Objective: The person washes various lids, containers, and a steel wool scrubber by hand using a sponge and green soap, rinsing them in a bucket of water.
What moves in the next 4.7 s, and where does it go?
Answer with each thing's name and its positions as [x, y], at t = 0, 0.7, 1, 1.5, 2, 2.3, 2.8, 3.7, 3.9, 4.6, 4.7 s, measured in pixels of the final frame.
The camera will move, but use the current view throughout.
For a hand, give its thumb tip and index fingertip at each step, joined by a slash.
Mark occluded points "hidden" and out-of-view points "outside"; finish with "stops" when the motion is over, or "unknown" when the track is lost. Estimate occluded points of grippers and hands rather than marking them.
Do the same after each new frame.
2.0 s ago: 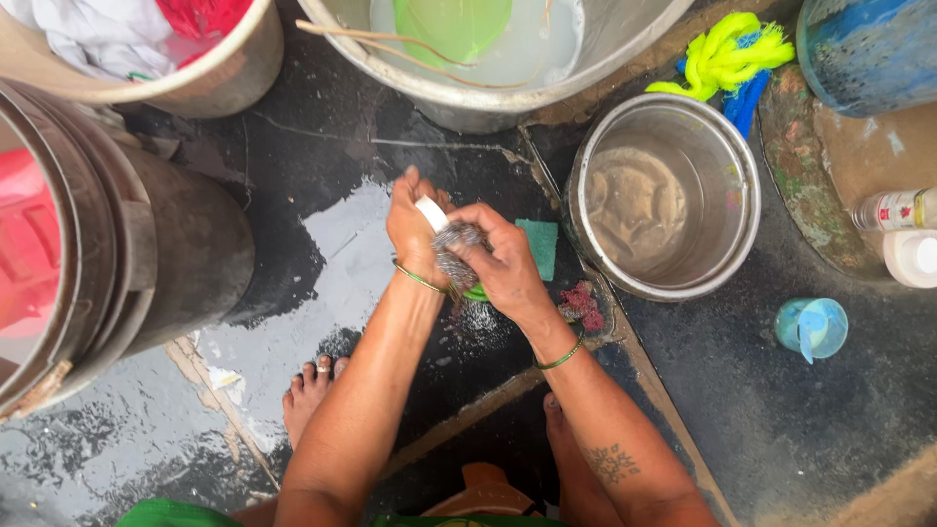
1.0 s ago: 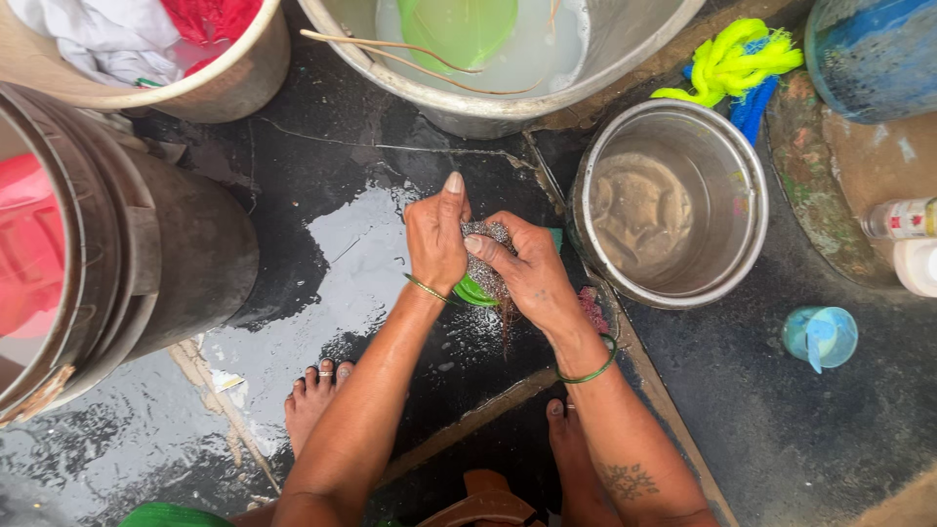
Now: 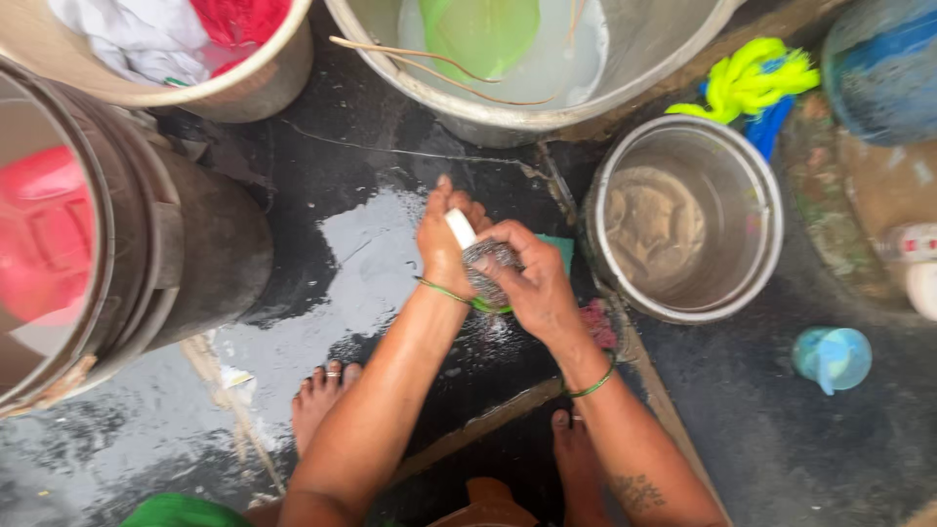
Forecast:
small white cap: [460, 228] [480, 223] [468, 225] [485, 217] [488, 210] [491, 225] [473, 223] [480, 232] [474, 240] [487, 232] [479, 239]
steel wool scrubber: [490, 268] [498, 264] [493, 262] [504, 249] [552, 227] [529, 236] [488, 256] [515, 254] [525, 248] [526, 249] [518, 266]
left hand: [442, 169]/[453, 210] [461, 168]/[476, 217] [444, 171]/[461, 220] [479, 169]/[483, 215] [483, 195]/[483, 201] [482, 185]/[484, 186] [437, 183]/[493, 174] [507, 220]/[502, 200] [469, 210]/[487, 181] [502, 214]/[519, 196] [498, 212]/[519, 195]
right hand: [473, 260]/[477, 248] [486, 250]/[487, 250] [475, 248]/[478, 241] [499, 234]/[495, 238] [550, 205]/[563, 196] [528, 230]/[534, 204] [472, 249]/[479, 234] [503, 247]/[506, 233] [524, 240]/[516, 220] [509, 255]/[506, 234] [503, 267]/[498, 249]

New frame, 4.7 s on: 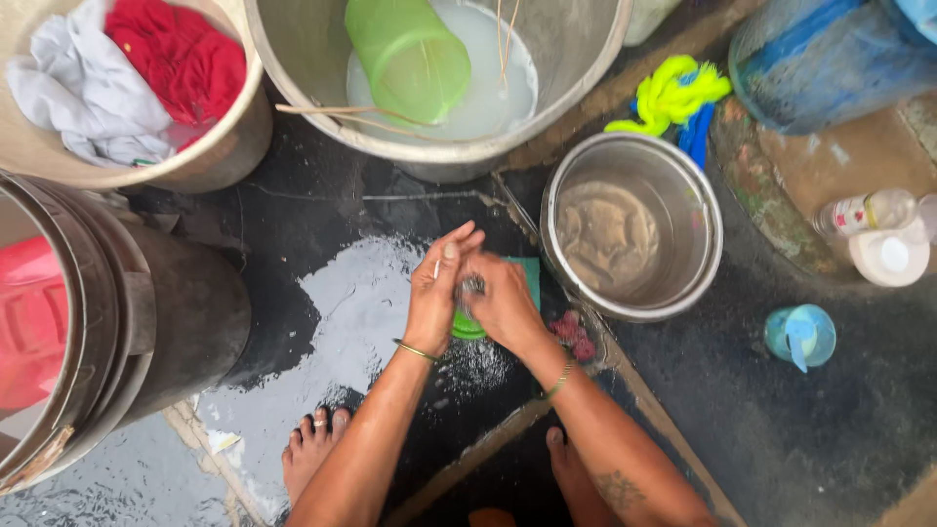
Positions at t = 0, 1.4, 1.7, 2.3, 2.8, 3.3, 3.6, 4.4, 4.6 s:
small white cap: [436, 269] [389, 302] stops
steel wool scrubber: [470, 287] [514, 367] stops
translucent green plastic container: [407, 54] [407, 54] [407, 54] [363, 68] [405, 24] stops
left hand: [451, 242]/[471, 225] outside [458, 30]/[455, 19] [464, 112]/[467, 102] outside [208, 154]/[295, 100] [380, 419]/[390, 397] [361, 412]/[343, 396] [358, 406]/[330, 398]
right hand: [467, 292]/[459, 276] [493, 318]/[499, 285] [502, 317]/[498, 289] [484, 324]/[495, 297] [487, 318]/[496, 290] [518, 299]/[504, 272] [530, 304]/[507, 272] [543, 308]/[507, 274] [536, 311]/[507, 279]

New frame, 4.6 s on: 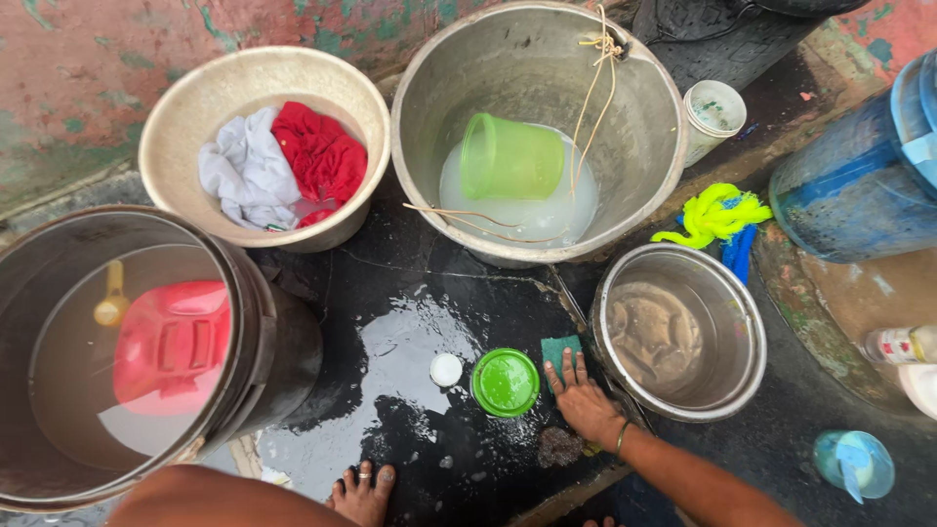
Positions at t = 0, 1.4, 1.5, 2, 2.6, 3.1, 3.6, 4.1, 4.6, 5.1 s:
round green lid: [505, 382] [505, 382] [505, 382] [505, 382] [506, 378] [484, 388] [564, 336] [550, 344] [490, 317] [502, 339]
green scouring pad: [561, 354] [545, 352] [532, 355] [542, 375] [532, 391] [529, 384] [635, 305] [690, 281] [515, 282] [530, 323]
left hand: [393, 464]/[366, 452] [388, 478]/[387, 449] [425, 498]/[426, 454] [477, 395]/[476, 354] [499, 397]/[485, 337] [501, 390]/[495, 359] [557, 328]/[562, 312] [535, 346]/[529, 317] [517, 364]/[522, 338] [528, 384]/[526, 363]
right hand: [576, 394]/[551, 359] [555, 371]/[552, 358] [543, 362]/[542, 354] [538, 351]/[544, 359] [516, 383]/[531, 381] [515, 376]/[522, 375] [644, 290]/[654, 291] [711, 267]/[720, 259] [506, 317]/[509, 276] [529, 336]/[538, 304]

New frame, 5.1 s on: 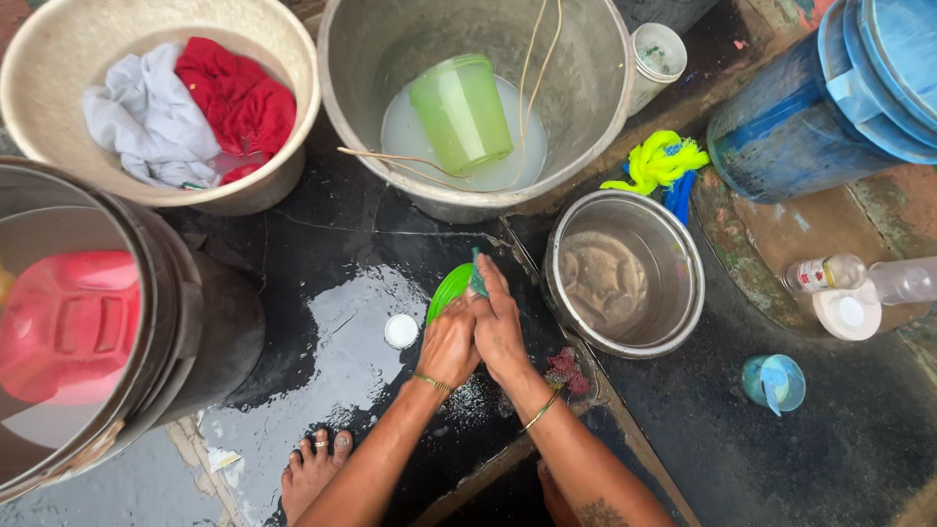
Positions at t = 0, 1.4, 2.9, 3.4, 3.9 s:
round green lid: [451, 294] [473, 297] [460, 290] [478, 283] [465, 281]
green scouring pad: [477, 274] [515, 264] [569, 288] [582, 293] [597, 274]
left hand: [480, 336]/[477, 316] [401, 282]/[479, 272] [395, 281]/[487, 243] [414, 294]/[507, 232] [384, 281]/[492, 219]
right hand: [477, 288]/[484, 255] [502, 264]/[510, 260] [603, 236]/[580, 247] [608, 234]/[591, 251] [620, 254]/[608, 248]

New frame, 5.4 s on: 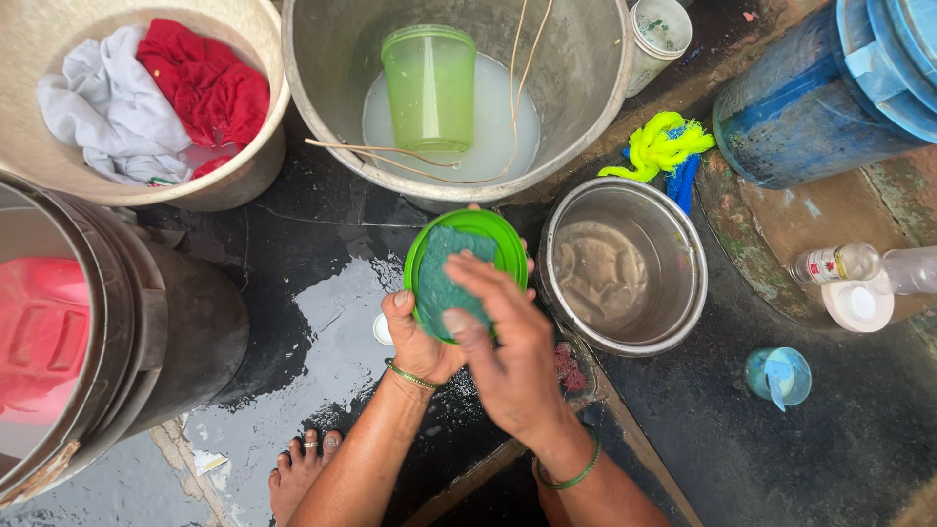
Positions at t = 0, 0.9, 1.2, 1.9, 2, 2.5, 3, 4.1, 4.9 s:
round green lid: [466, 274] [412, 261] [414, 258] [395, 253] [403, 254] [481, 277] [550, 281] [574, 292] [555, 275]
green scouring pad: [454, 278] [406, 265] [407, 262] [389, 258] [397, 261] [472, 284] [539, 287] [563, 295] [543, 279]
translucent green plastic container: [429, 88] [429, 88] [454, 107] [435, 109] stops
left hand: [409, 298]/[476, 221] [370, 265]/[434, 234] [369, 263]/[432, 236] [336, 257]/[415, 219] [343, 259]/[423, 223] [417, 268]/[504, 234] [484, 269]/[575, 244] [507, 276]/[602, 251] [485, 268]/[582, 235]
right hand: [453, 315]/[452, 271] [515, 138]/[507, 117] [509, 161]/[497, 159] [654, 248]/[671, 203] [609, 366]/[618, 337] [554, 470]/[554, 457] [528, 460]/[550, 449] [522, 460]/[546, 449] [535, 465]/[543, 447]

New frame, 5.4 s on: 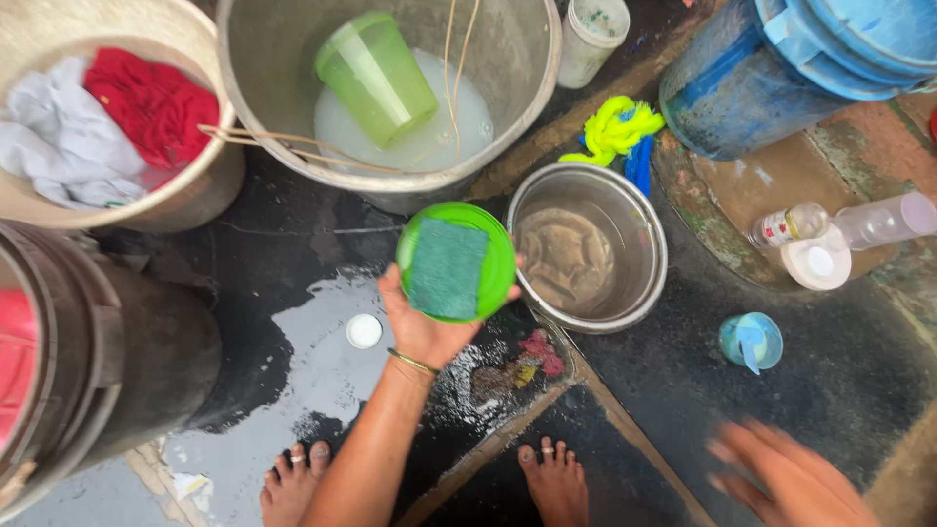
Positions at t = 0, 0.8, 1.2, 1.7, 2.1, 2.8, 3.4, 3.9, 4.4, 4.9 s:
steel wool scrubber: [490, 384] [492, 391] [479, 369] [485, 316] [485, 330] [493, 334] [505, 338] hidden hidden hidden
round green lid: [457, 262] [389, 273] [410, 294] [403, 301] [406, 304] [421, 297] [438, 296] [452, 297] [418, 294] [460, 309]
green scouring pad: [447, 269] [382, 279] [403, 299] [397, 306] [398, 310] [433, 299] [430, 308] [441, 291] [426, 310] [454, 282]
left hand: [389, 262]/[482, 224] [334, 282]/[398, 236] [361, 297]/[421, 265] [356, 300]/[418, 271] [361, 303]/[423, 274] [397, 295]/[412, 249] [400, 293]/[434, 249] [415, 287]/[457, 250] [389, 287]/[424, 238] [422, 306]/[468, 274]
right hand: [540, 468]/[547, 443] [508, 397]/[495, 376] [493, 361]/[482, 353] [499, 361]/[508, 329] [493, 341]/[499, 315] [413, 373]/[429, 298] [428, 409]/[434, 327] [427, 377]/[435, 312] [427, 386]/[426, 333] [438, 365]/[439, 297]

